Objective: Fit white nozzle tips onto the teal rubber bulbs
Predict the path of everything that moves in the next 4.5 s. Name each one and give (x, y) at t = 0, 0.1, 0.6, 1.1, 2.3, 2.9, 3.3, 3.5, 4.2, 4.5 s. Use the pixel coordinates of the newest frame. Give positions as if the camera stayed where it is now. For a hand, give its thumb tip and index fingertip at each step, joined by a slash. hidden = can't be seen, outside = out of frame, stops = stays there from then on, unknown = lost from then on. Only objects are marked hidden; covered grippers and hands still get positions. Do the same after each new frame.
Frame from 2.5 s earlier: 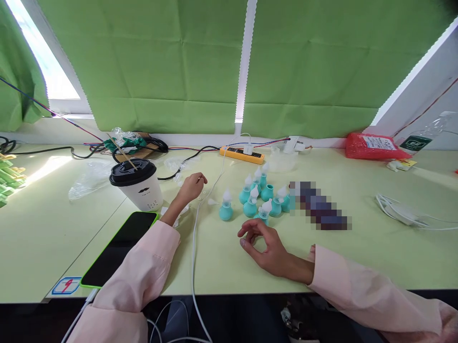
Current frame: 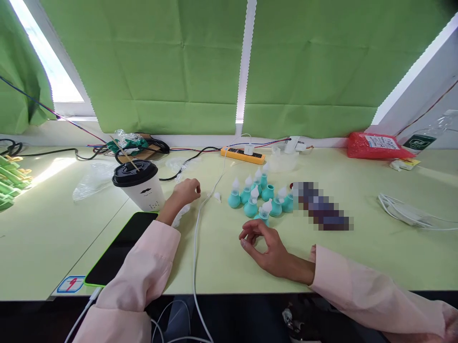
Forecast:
left hand: (199, 192)/(199, 192) (195, 182)/(195, 182) (241, 241)/(244, 241) (240, 234)/(241, 238) (241, 212)/(245, 213) (243, 218)/(245, 220) (247, 217)/(240, 230) (247, 219)/(241, 235) stops
right hand: (244, 243)/(244, 231) (244, 243)/(244, 231) (245, 237)/(243, 230) (243, 238)/(240, 236) (246, 226)/(243, 226) (247, 223)/(244, 224) (246, 223)/(243, 225) (245, 226)/(243, 229) stops

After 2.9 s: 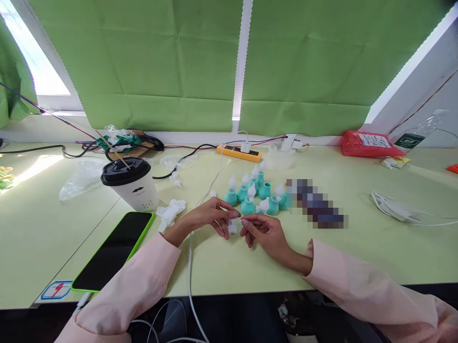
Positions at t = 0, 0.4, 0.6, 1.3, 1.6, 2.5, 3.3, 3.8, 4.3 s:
clear plastic connector: (233, 227) (232, 229) (232, 231) (232, 231) (232, 231) (239, 229) (242, 226) stops
left hand: (240, 217)/(242, 219) (244, 216)/(237, 230) (244, 218)/(238, 234) (243, 217)/(238, 234) (244, 216)/(239, 234) (246, 226)/(254, 223) (245, 218)/(251, 212) stops
right hand: (244, 222)/(240, 223) (243, 223)/(240, 224) (242, 225)/(240, 228) (241, 228)/(240, 229) (242, 228)/(241, 228) (245, 223)/(242, 223) (240, 234)/(242, 219) stops

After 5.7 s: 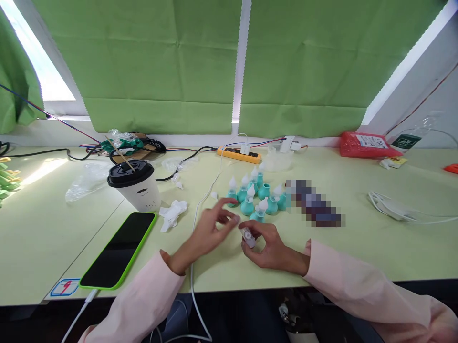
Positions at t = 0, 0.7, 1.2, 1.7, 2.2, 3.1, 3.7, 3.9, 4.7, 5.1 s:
teal rubber bulb: (264, 191) (264, 191) (264, 191) (270, 182) (275, 174) (224, 222) (226, 227) (223, 223) stops
clear plastic connector: (248, 237) (245, 244) (250, 244) (247, 241) (247, 239) (245, 226) stops
left hand: (236, 215)/(236, 200) (230, 202)/(233, 200) (238, 199)/(246, 194) (262, 185)/(272, 183) (271, 171)/(273, 168) (233, 213)/(235, 216) (240, 229)/(237, 232) (237, 235)/(236, 227) (238, 239)/(236, 227) (243, 235)/(238, 223)
right hand: (243, 241)/(238, 229) (241, 249)/(235, 237) (244, 248)/(238, 234) (243, 247)/(237, 233) (243, 246)/(238, 231) (242, 236)/(255, 225) (245, 240)/(254, 237) (246, 237)/(250, 235) (243, 236)/(243, 230) (243, 233)/(241, 219)

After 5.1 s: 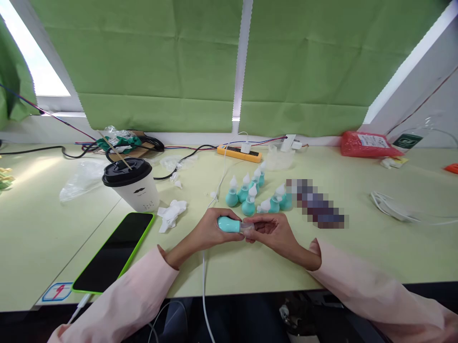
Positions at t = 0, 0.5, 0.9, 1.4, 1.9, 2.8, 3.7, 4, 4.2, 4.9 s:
teal rubber bulb: (228, 225) (236, 244) (242, 254) (255, 250) (261, 238) (261, 236) (261, 239) (260, 240) (260, 241) (256, 246)
white nozzle tip: (214, 195) (214, 195) (214, 198) (213, 198) (236, 211) (239, 215) stops
left hand: (245, 237)/(240, 224) (209, 193)/(217, 185) (211, 200)/(218, 194) (211, 200)/(215, 197) (235, 217)/(234, 206) (239, 214)/(233, 215) (241, 217)/(236, 218) (240, 217)/(235, 217) (240, 216)/(236, 216) (242, 215)/(253, 223)
right hand: (245, 235)/(243, 220) (247, 246)/(245, 233) (247, 253)/(245, 242) (247, 246)/(244, 237) (248, 237)/(245, 234) (248, 233)/(245, 229) (248, 227)/(251, 240) (249, 227)/(251, 240) (249, 226)/(248, 238) (249, 229)/(244, 233)

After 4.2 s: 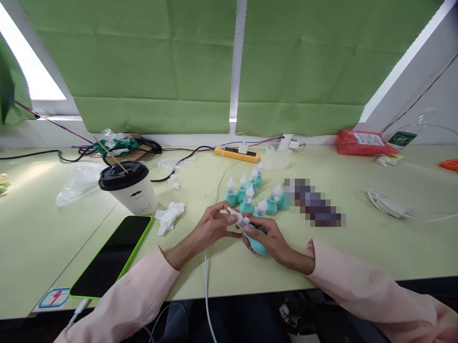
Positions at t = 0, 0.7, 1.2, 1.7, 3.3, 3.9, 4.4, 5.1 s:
teal rubber bulb: (257, 242) (252, 247) (257, 239) (257, 239) (245, 238) (245, 239) stops
white nozzle tip: (235, 214) (236, 215) (244, 220) (241, 225) (251, 224) (253, 227) (259, 241) (258, 237)
clear plastic connector: (244, 224) (244, 226) (249, 228) (248, 231) (248, 232) (249, 234) hidden hidden
teal bulb with white nozzle: (230, 195) (230, 195) (230, 195) (230, 195) hidden (220, 180) stops
teal bulb with white nozzle: (241, 191) (241, 191) (241, 191) (241, 191) hidden (227, 172) stops
teal bulb with white nozzle: (247, 204) (247, 204) (247, 204) (247, 204) (247, 204) (247, 204) (264, 211) (263, 210)
white charging cable: (207, 257) (207, 257) (196, 288) (133, 273) (183, 269) stops
crumpled white tissue: (170, 216) (170, 216) (170, 216) (160, 201) (164, 201) stops
left hand: (236, 217)/(232, 218) (238, 216)/(250, 224) (228, 248)/(235, 235) (156, 217)/(171, 215) unknown
right hand: (245, 227)/(245, 239) (246, 230)/(241, 234) (247, 232)/(245, 233) (245, 238)/(245, 229) (244, 235)/(241, 230) (245, 238)/(242, 232) (250, 245)/(246, 241) (249, 243)/(245, 239)

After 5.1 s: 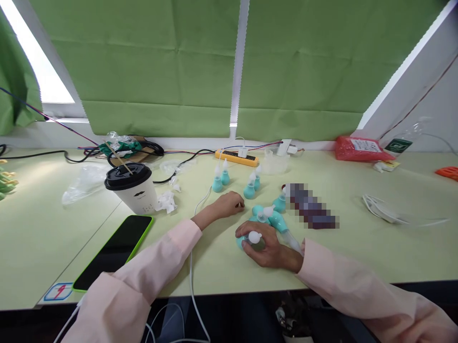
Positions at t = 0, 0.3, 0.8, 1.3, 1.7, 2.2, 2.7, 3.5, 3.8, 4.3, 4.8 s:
teal rubber bulb: (243, 242) (243, 241) (242, 241) (242, 241) (242, 240) (242, 241) (243, 245) (246, 210) stops
white nozzle tip: (255, 237) (254, 237) (254, 237) (254, 237) (253, 235) (254, 241) (258, 247) (254, 196) (251, 194) stops
teal bulb with white nozzle: (260, 212) (260, 212) (260, 212) (252, 208) (226, 187) stops
teal bulb with white nozzle: (263, 220) (263, 220) (263, 220) (263, 220) (263, 220) (263, 220) (266, 220) (215, 194) stops
teal bulb with white nozzle: (278, 223) (278, 223) (278, 223) (278, 223) (278, 223) (278, 223) (279, 221) (215, 201) (214, 201) stops
left hand: (241, 209)/(244, 210) (214, 200)/(216, 200) (220, 195)/(227, 193) (258, 203)/(254, 205) (228, 183)/(228, 168) (255, 214)/(284, 214) (265, 222)/(282, 217) (220, 189)/(216, 181) (217, 190)/(211, 188) (215, 189)/(210, 188) (218, 192)/(209, 193)
right hand: (246, 243)/(242, 238) (246, 243)/(242, 238) (245, 242)/(241, 238) (246, 242)/(241, 237) (246, 241)/(241, 237) (246, 244)/(241, 239) (247, 247)/(241, 243) (245, 204)/(247, 201) stops

